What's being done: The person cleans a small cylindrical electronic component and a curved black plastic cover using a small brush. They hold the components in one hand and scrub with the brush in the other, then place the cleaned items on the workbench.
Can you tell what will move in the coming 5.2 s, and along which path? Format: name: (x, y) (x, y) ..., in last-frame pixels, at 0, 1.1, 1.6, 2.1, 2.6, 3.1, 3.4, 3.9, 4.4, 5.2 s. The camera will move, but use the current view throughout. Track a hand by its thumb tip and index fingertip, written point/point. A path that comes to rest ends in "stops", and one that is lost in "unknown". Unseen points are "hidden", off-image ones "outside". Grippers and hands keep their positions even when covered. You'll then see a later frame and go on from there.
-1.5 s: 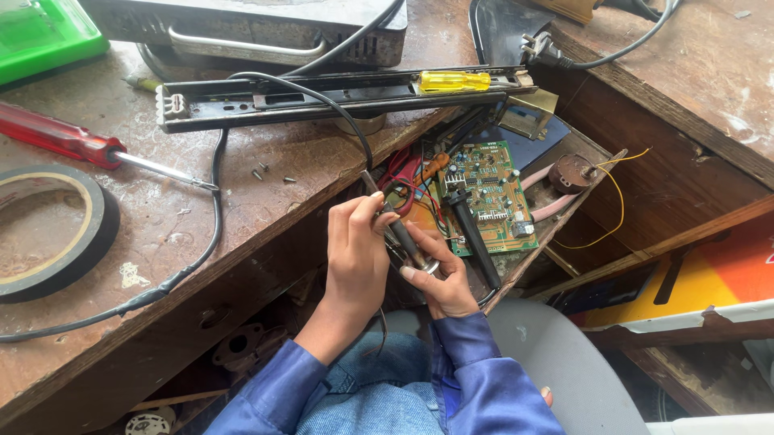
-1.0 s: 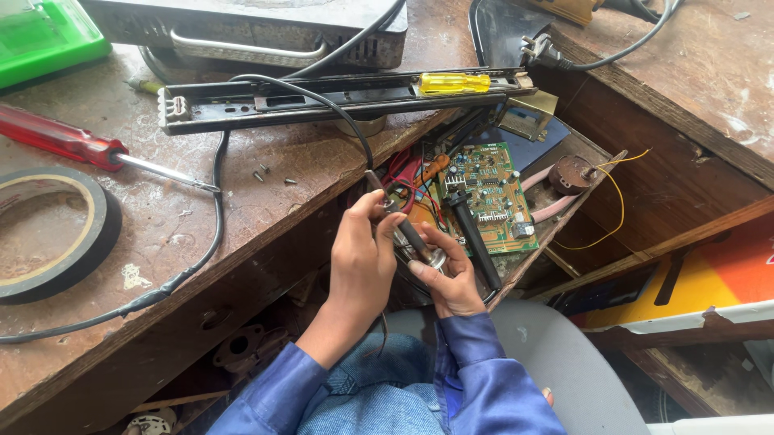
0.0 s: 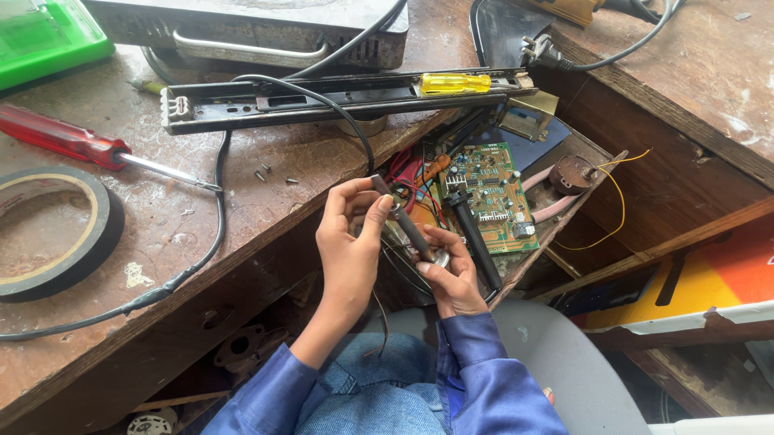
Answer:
metal soldering iron heating element: (408, 225) (470, 232) (483, 224) (492, 222) (502, 200) (483, 178) (487, 172) (478, 166) (472, 175) (459, 177)
left hand: (386, 200)/(372, 183) (458, 207)/(450, 195) (472, 201)/(454, 173) (486, 204)/(467, 179) (511, 191)/(486, 166) (484, 167)/(462, 148) (485, 164)/(466, 147) (475, 163)/(457, 145) (469, 172)/(449, 147) (459, 174)/(439, 146)
right hand: (423, 267)/(429, 228) (497, 268)/(477, 234) (510, 261)/(492, 230) (520, 259)/(500, 233) (533, 225)/(511, 213) (532, 199)/(503, 190) (532, 202)/(508, 188) (524, 200)/(509, 188) (514, 210)/(502, 197) (496, 209)/(494, 196)

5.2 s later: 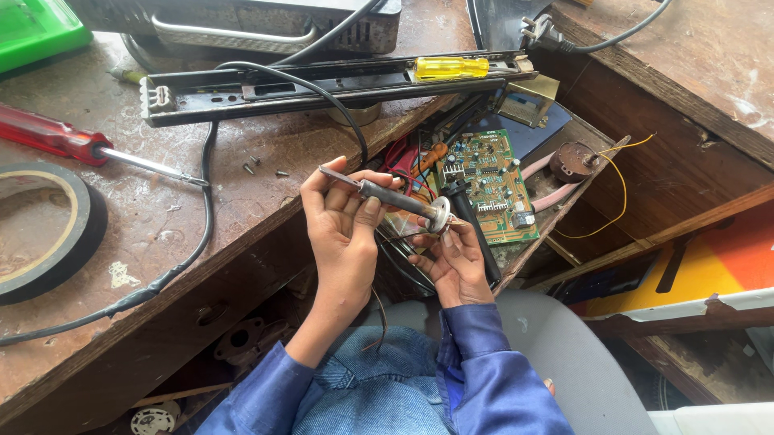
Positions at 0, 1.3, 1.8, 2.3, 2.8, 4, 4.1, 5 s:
metal soldering iron heating element: (391, 197) (383, 226) (370, 245) (357, 262) (228, 220) (64, 228) (67, 228) outside
left hand: (377, 198)/(346, 158) (369, 233)/(342, 203) (352, 260)/(327, 232) (336, 287)/(309, 256) (148, 223)/(119, 186) (1, 181)/outside (3, 184)/outside (224, 289)/(223, 275)
right hand: (449, 236)/(447, 218) (440, 261)/(434, 250) (427, 280)/(421, 265) (417, 301)/(410, 281) (417, 294)/(407, 272) (426, 298)/(384, 247) (432, 298)/(388, 247) (521, 312)/(503, 262)

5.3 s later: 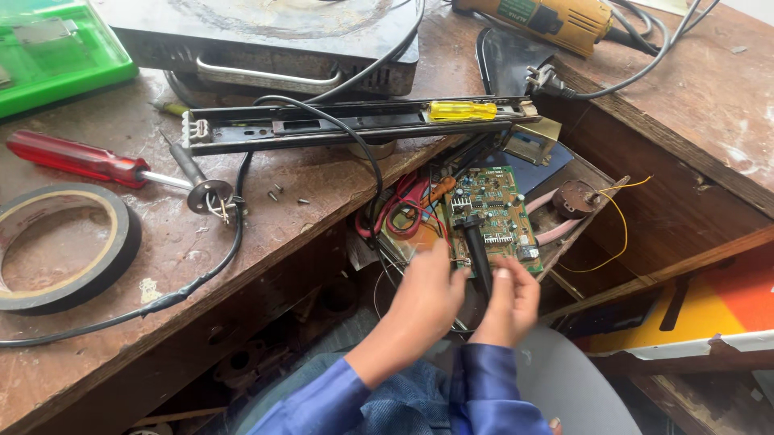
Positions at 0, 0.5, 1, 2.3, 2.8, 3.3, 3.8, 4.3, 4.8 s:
black plastic soldering iron handle with cord: (480, 260) (469, 268) (491, 295) (486, 307) (492, 303) (484, 293) (457, 278) (448, 267) (453, 271)
left hand: (468, 268)/(450, 259) (451, 277)/(449, 236) (484, 315)/(481, 261) (471, 324)/(476, 305) (479, 323)/(485, 284) (464, 317)/(473, 279) (419, 303)/(436, 256) (414, 281)/(429, 243) (417, 272)/(430, 251)
right hand: (504, 271)/(510, 260) (458, 281)/(476, 268) (481, 284)/(486, 274) (467, 294)/(471, 285) (463, 295)/(474, 281) (464, 286)/(468, 276) (450, 292)/(454, 268) (446, 287)/(448, 262) (452, 291)/(454, 265)

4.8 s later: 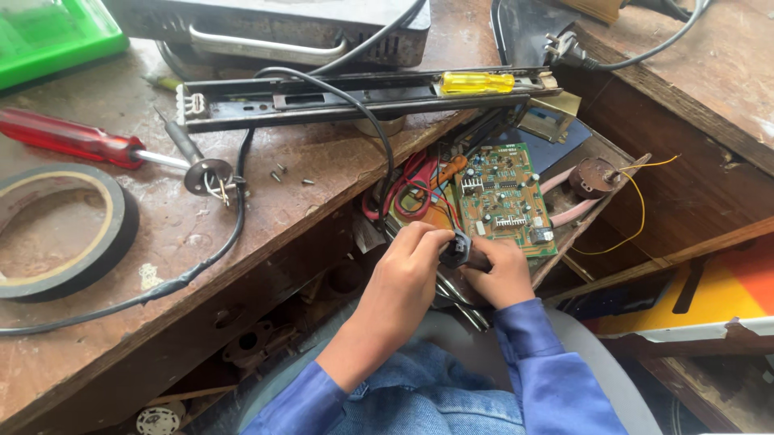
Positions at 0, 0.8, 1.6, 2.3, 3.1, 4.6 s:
black plastic soldering iron handle with cord: (467, 254) (474, 253) (480, 255) (478, 250) (517, 243) (512, 237)
orange-handled metal tool: (468, 155) (468, 155) (468, 155) (468, 155) (468, 155) (502, 141)
left hand: (432, 257)/(446, 235) (438, 242)/(438, 229) (445, 260)/(459, 231) (438, 234)/(419, 197) (401, 218)/(398, 207) (463, 182)/(486, 139)
right hand: (463, 274)/(466, 247) (469, 268)/(474, 248) (473, 266)/(476, 244) (473, 267)/(478, 240) (493, 241)/(499, 236) (487, 236)/(494, 229)

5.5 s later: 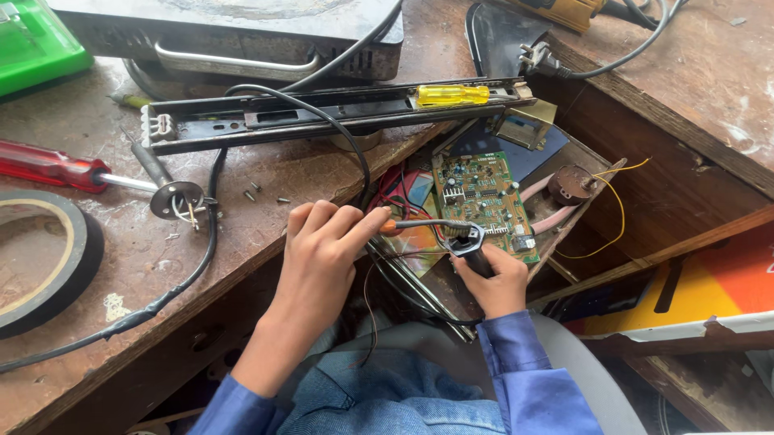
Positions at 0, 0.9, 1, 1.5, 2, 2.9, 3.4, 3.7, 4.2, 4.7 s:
black plastic soldering iron handle with cord: (473, 253) (493, 237) (491, 236) (483, 234) (475, 234) (470, 243) (468, 246) (467, 241) (466, 240) (478, 239)
orange-handled metal tool: (408, 225) (465, 263) (476, 262) (452, 259) (455, 278) (439, 247) (431, 246) (429, 245) (442, 252) (431, 248)
left hand: (353, 244)/(386, 208) (431, 280)/(439, 239) (433, 284)/(436, 244) (407, 288)/(436, 252) (409, 298)/(438, 260) (408, 288)/(432, 249) (411, 283)/(416, 246) (412, 284)/(413, 248) (427, 291)/(426, 254) (411, 293)/(425, 252)
right hand: (456, 257)/(465, 255) (472, 242)/(474, 253) (469, 239)/(473, 244) (473, 254)/(490, 232) (468, 261)/(493, 228) (485, 261)/(514, 212) (491, 255)/(494, 222) (483, 264)/(498, 238) (505, 242)/(513, 234) (508, 251)/(518, 235)

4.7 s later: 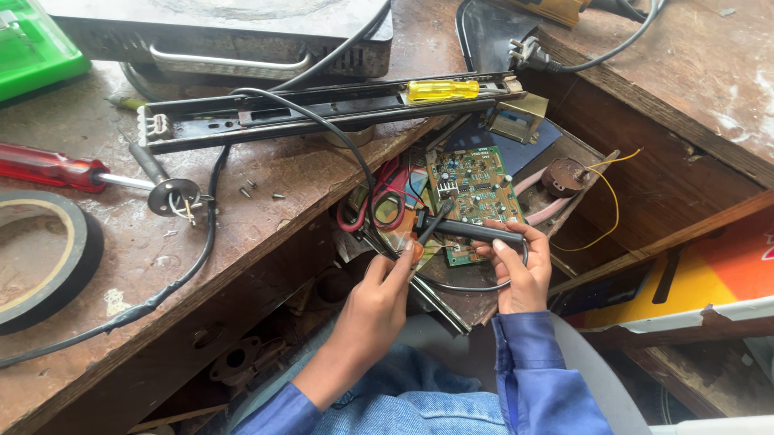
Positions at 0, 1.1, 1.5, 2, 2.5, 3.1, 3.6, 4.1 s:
black plastic soldering iron handle with cord: (472, 231) (467, 237) (485, 225) (485, 224) (484, 220) (483, 219) (475, 214) (477, 213)
orange-handled metal tool: (423, 238) (437, 253) (433, 245) (444, 252) (441, 247) (446, 248) (464, 261) (458, 251)
left hand: (406, 284)/(418, 242) (417, 304)/(428, 272) (406, 295)/(425, 258) (408, 303)/(436, 267) (406, 295)/(427, 258) (409, 304)/(436, 263) (418, 311)/(448, 274) (415, 302)/(445, 265)
right hand: (501, 242)/(511, 226) (518, 225)/(513, 244) (535, 228)/(528, 239) (534, 229)/(532, 236) (531, 232)/(532, 232) (531, 231)/(531, 232) stops

